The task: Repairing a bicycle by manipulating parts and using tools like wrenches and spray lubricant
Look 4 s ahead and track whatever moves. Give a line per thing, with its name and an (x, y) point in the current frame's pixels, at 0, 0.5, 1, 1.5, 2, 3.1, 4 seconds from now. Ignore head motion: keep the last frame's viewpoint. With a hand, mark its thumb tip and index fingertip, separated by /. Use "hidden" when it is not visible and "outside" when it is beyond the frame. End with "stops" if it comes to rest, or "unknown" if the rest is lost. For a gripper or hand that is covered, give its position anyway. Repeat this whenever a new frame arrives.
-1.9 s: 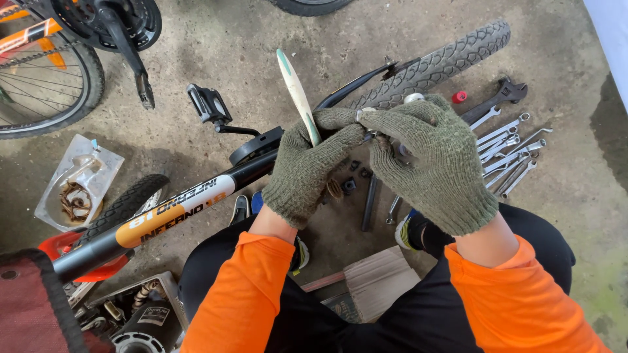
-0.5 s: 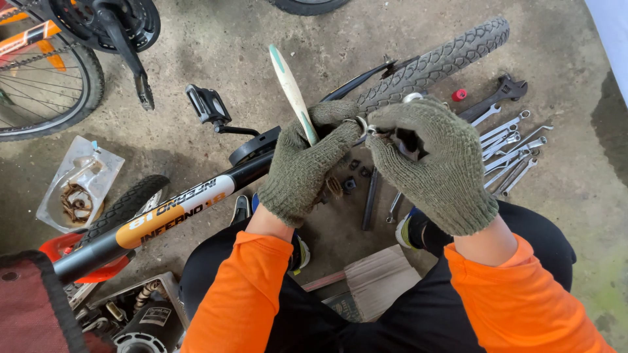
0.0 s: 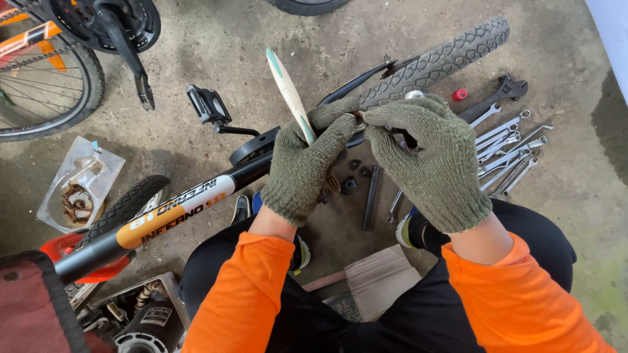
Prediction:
white and green toothbrush: (301, 118) (301, 116) (302, 118) (307, 117) (306, 118) (311, 118) (315, 120)
left hand: (349, 125)/(354, 108) (349, 127)/(349, 111) (352, 130)/(355, 111) (355, 130)/(348, 96) (353, 129)/(350, 105) (355, 129)/(355, 108) (357, 133)/(353, 116)
right hand: (370, 134)/(368, 115) (369, 134)/(366, 118) (370, 138)/(372, 120) (368, 134)/(371, 114) (367, 133)/(365, 111) (368, 132)/(368, 117) (372, 148)/(362, 116)

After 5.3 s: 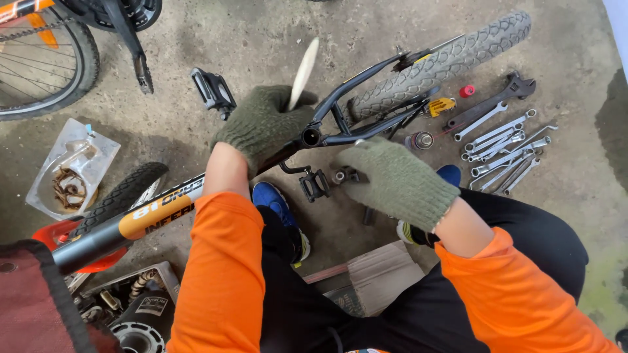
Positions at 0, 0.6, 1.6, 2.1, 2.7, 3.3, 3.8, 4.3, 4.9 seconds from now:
white and green toothbrush: (297, 93) (304, 101) (280, 72) (328, 82) (334, 84) (340, 82) stops
long offset ring wrench: (345, 176) (330, 174) (344, 155) (401, 107) (407, 102) (405, 98) (414, 98) (408, 158) (408, 157)
steel bolt: hidden hidden (318, 97) (376, 104) (377, 90) (376, 84) (383, 88) stops
left hand: (317, 114)/(316, 101) (320, 118)/(317, 123) (309, 82)/(312, 78) (362, 95)/(368, 81) (374, 102)/(373, 75) (384, 106)/(372, 60) (370, 89)/(374, 58) (357, 79)/(373, 74) (357, 82)/(380, 74)
right hand: (345, 190)/(338, 165) (326, 183)/(330, 161) (338, 169)/(334, 144) (386, 122)/(400, 87) (392, 109)/(408, 78) (389, 110)/(409, 71) (397, 106)/(412, 72) (398, 108)/(406, 76) (394, 111)/(404, 72)

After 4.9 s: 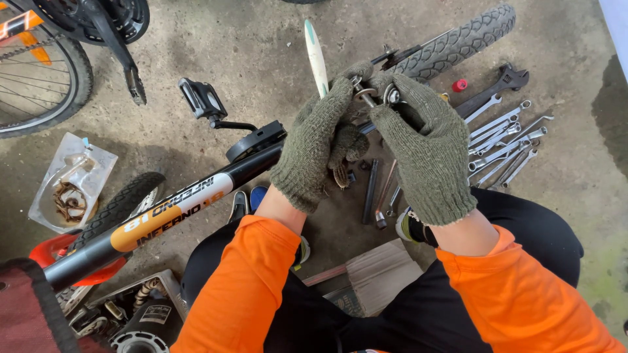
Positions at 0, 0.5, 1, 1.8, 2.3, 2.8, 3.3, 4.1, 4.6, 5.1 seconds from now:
white and green toothbrush: (323, 93) (319, 94) (325, 101) (333, 102) (331, 108) (330, 105) (308, 93) (349, 99) (344, 98) (326, 101)
long offset ring wrench: (394, 162) (375, 168) (374, 177) (384, 172) (381, 172) (387, 174) (382, 177) (361, 193) hidden hidden
steel bolt: (364, 93) (359, 93) (361, 92) (363, 86) (362, 87) (361, 83) (340, 78) (367, 99) (358, 100) (336, 106)
round metal clamp washer: (366, 94) (365, 96) (367, 97) (378, 98) (376, 101) (376, 100) (364, 107) hidden hidden hidden
left hand: (339, 89)/(363, 79) (346, 87)/(357, 64) (350, 96)/(354, 72) (365, 106)/(358, 79) (361, 105)/(355, 81) (361, 105)/(349, 77) (333, 87)/(334, 62) (379, 106)/(372, 92) (363, 113)/(364, 94) (340, 118)/(336, 101)
right hand: (377, 116)/(385, 77) (367, 122)/(378, 87) (371, 119)/(366, 96) (377, 117)/(372, 93) (375, 118)/(369, 97) (377, 118)/(374, 92) (370, 119)/(358, 101) (369, 119)/(372, 133) (350, 177)/(352, 177) (356, 172)/(359, 153)

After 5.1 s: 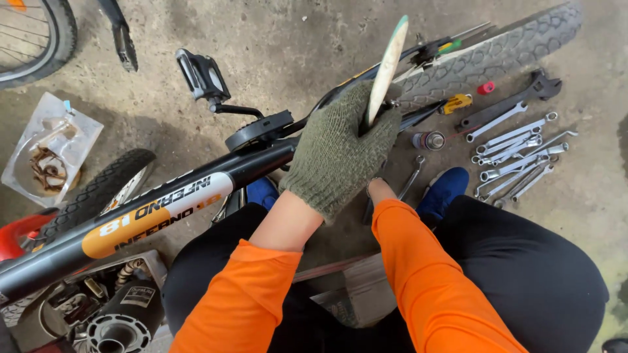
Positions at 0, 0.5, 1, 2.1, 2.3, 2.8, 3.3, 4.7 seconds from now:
white and green toothbrush: (378, 96) (368, 94) (366, 89) (415, 116) (407, 109) (396, 113) (315, 60) (417, 94)
long offset ring wrench: hidden hidden (509, 193) (598, 128) (575, 109) (553, 97) (436, 105) (481, 88)
steel bolt: (390, 104) (380, 103) (391, 95) (454, 124) (449, 114) (434, 121) (358, 63) (446, 116)
left hand: (393, 120)/(389, 96) (385, 120)/(387, 93) (392, 113)/(399, 87) (445, 131)/(454, 109) (440, 121)/(443, 111) (425, 113)/(426, 113) (343, 49)/(346, 30) (422, 113)/(436, 113)
right hand: (372, 161)/(378, 141) (357, 163)/(367, 154) (394, 151)/(392, 155) outside outside outside (479, 161)/(470, 159) (463, 125)/(470, 123)

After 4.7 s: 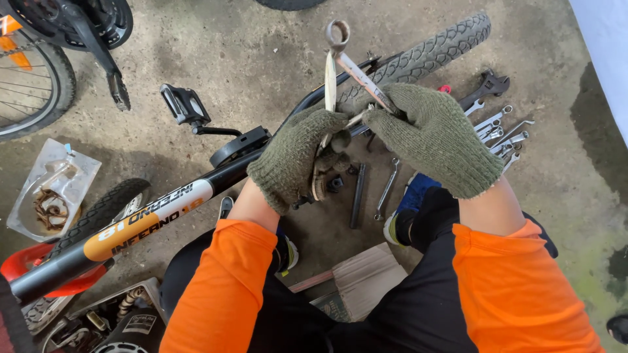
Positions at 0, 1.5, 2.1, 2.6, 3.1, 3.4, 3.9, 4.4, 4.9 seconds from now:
white and green toothbrush: (330, 103) (271, 83) (272, 89) (314, 107) (319, 123) (321, 126) (324, 126) (320, 124) (313, 118)
long offset ring wrench: (378, 93) (371, 98) (396, 82) (399, 90) (389, 99) (388, 101) (385, 104) (397, 103) (434, 83)
steel bolt: (357, 118) (308, 71) (310, 62) (361, 105) (369, 113) (369, 114) (369, 119) (372, 119) (389, 109)
small metal ring spacer: hidden hidden (311, 60) (360, 107) (366, 114) (365, 115) (366, 119) (368, 121) (361, 117)
left hand: (335, 117)/(349, 116) (301, 84)/(312, 77) (298, 88)/(304, 64) (342, 122)/(353, 107) (360, 132)/(363, 120) (361, 132)/(368, 116) (359, 134)/(365, 123) (360, 132)/(372, 113) (347, 124)/(361, 114)
right hand: (371, 123)/(379, 121) (381, 122)/(379, 93) (396, 103)/(390, 75) (384, 115)/(380, 109) (378, 125)/(385, 121) (374, 130)/(375, 112) (375, 136)/(376, 109) (382, 131)/(379, 107) (408, 114)/(404, 92)

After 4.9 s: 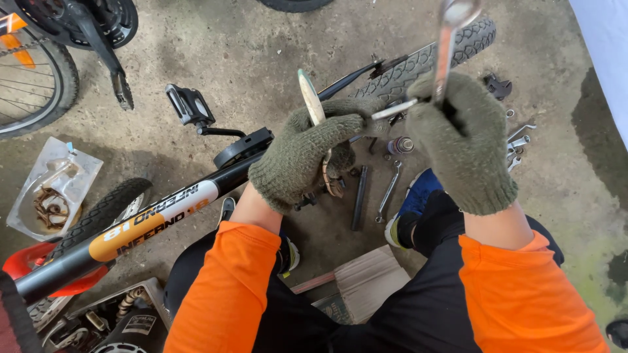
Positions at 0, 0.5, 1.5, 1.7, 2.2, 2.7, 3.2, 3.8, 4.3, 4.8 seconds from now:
long offset ring wrench: (441, 83) (451, 78) (404, 91) (411, 104) (396, 122) (408, 116) (402, 119) (412, 109) (403, 95) (379, 105)
steel bolt: (394, 109) (412, 133) hidden hidden hidden hidden hidden hidden hidden hidden
small metal ring spacer: (367, 117) (360, 111) (366, 114) (368, 116) hidden hidden hidden (375, 112) (366, 110) (358, 106)
left hand: (352, 124)/(366, 114) (358, 119)/(367, 95) (361, 129)/(358, 92) (361, 128)/(359, 94) (354, 128)/(361, 106) (358, 135)/(362, 113) (362, 125)/(359, 124) (363, 127)/(364, 110) (360, 119)/(362, 108) (352, 112)/(354, 106)
right hand: (414, 114)/(410, 92) (426, 111)/(420, 98) (391, 124)/(380, 112) (383, 136)/(374, 105) (377, 132)/(378, 108) (388, 125)/(393, 109) (380, 129)/(387, 111) (386, 116)/(401, 130) (383, 120)/(373, 103) (367, 122)/(381, 87)

